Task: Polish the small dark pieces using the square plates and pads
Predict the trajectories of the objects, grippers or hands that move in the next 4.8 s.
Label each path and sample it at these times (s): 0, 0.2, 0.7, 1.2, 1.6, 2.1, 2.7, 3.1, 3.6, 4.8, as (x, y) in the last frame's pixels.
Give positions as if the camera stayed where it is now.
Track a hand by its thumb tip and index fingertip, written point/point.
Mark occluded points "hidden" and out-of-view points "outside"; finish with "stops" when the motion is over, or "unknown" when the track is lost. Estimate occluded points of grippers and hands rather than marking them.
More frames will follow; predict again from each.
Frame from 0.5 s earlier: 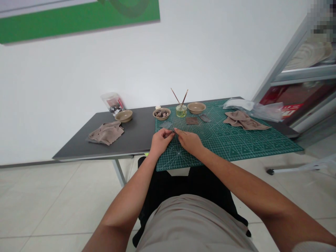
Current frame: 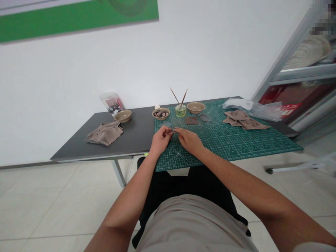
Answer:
small gray sanding pad: (174, 130) (175, 131) (178, 133) (177, 135) (178, 134) (178, 135) (178, 134) (180, 134) stops

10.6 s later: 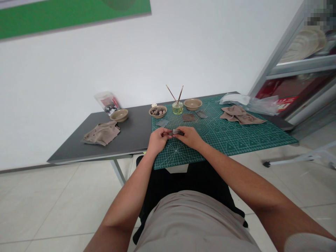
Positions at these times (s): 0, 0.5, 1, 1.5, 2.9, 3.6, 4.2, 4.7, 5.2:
left hand: (169, 136)/(171, 133) (169, 137)/(171, 134) (169, 136)/(171, 134) (170, 136)/(172, 133) (170, 136)/(172, 134) (169, 137)/(171, 134) (168, 133)/(171, 129) (169, 130)/(168, 128) (171, 128)/(169, 132)
right hand: (174, 136)/(174, 135) (174, 135)/(173, 135) (175, 134)/(172, 134) (175, 134)/(173, 134) (175, 134)/(172, 134) (174, 136)/(174, 135) (177, 131)/(177, 131) (177, 129)/(177, 121) (174, 133)/(170, 129)

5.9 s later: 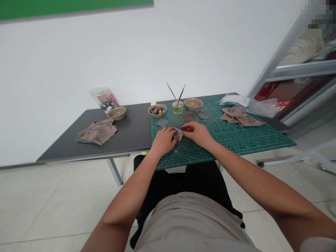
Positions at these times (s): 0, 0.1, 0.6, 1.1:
right hand: (183, 132)/(181, 130) (182, 135)/(179, 133) (180, 136)/(178, 136) (179, 136)/(179, 138)

